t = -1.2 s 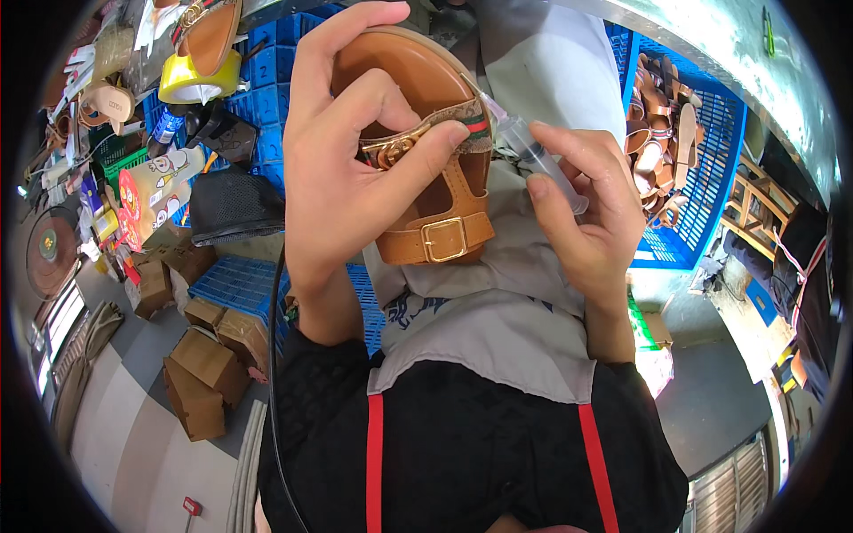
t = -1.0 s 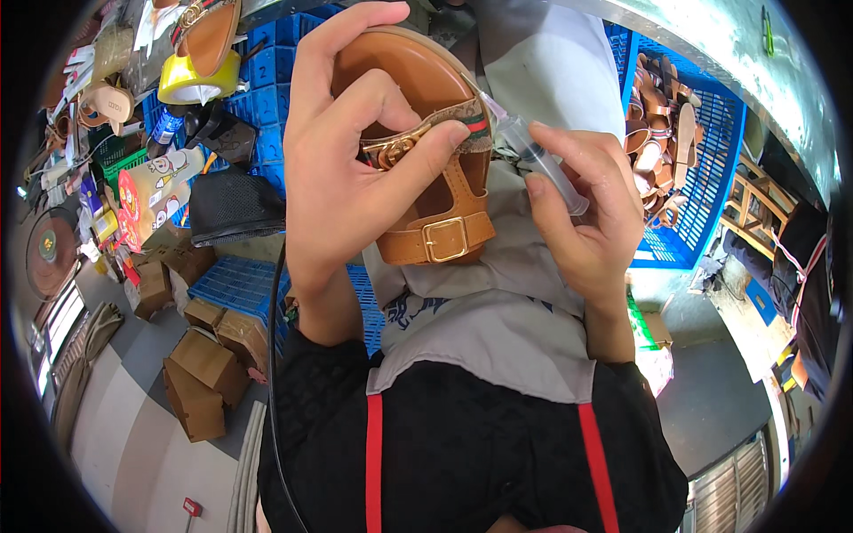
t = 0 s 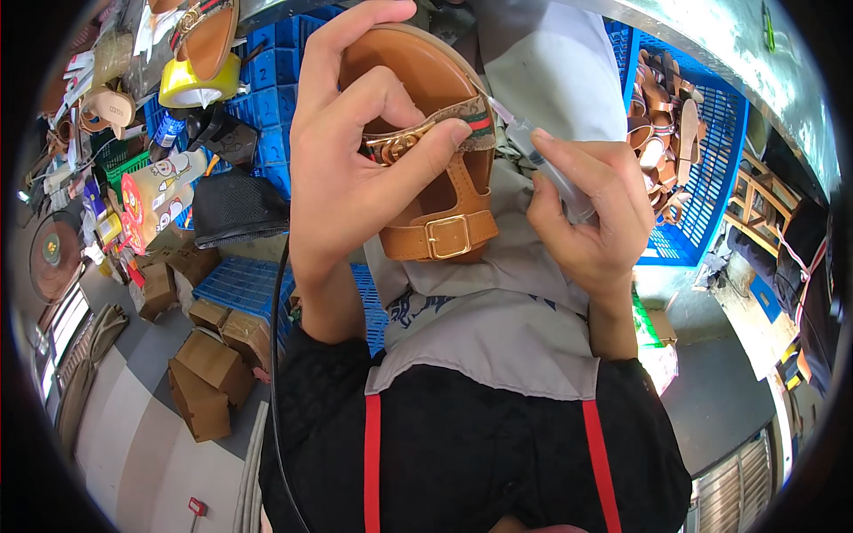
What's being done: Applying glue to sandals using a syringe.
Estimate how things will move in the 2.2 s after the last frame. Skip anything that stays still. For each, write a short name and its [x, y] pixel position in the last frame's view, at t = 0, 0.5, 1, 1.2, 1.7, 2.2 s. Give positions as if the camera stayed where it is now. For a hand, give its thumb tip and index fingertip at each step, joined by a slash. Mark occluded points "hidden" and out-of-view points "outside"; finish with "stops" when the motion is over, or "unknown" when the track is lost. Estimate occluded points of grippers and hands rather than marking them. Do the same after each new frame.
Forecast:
clear plastic glue syringe: [542, 160] [544, 161] [544, 165] [547, 166] [556, 170] [583, 157]
right hand: [550, 175]/[543, 136] [556, 176]/[547, 139] [558, 181]/[546, 143] [559, 184]/[549, 145] [568, 188]/[557, 150] [601, 175]/[577, 132]

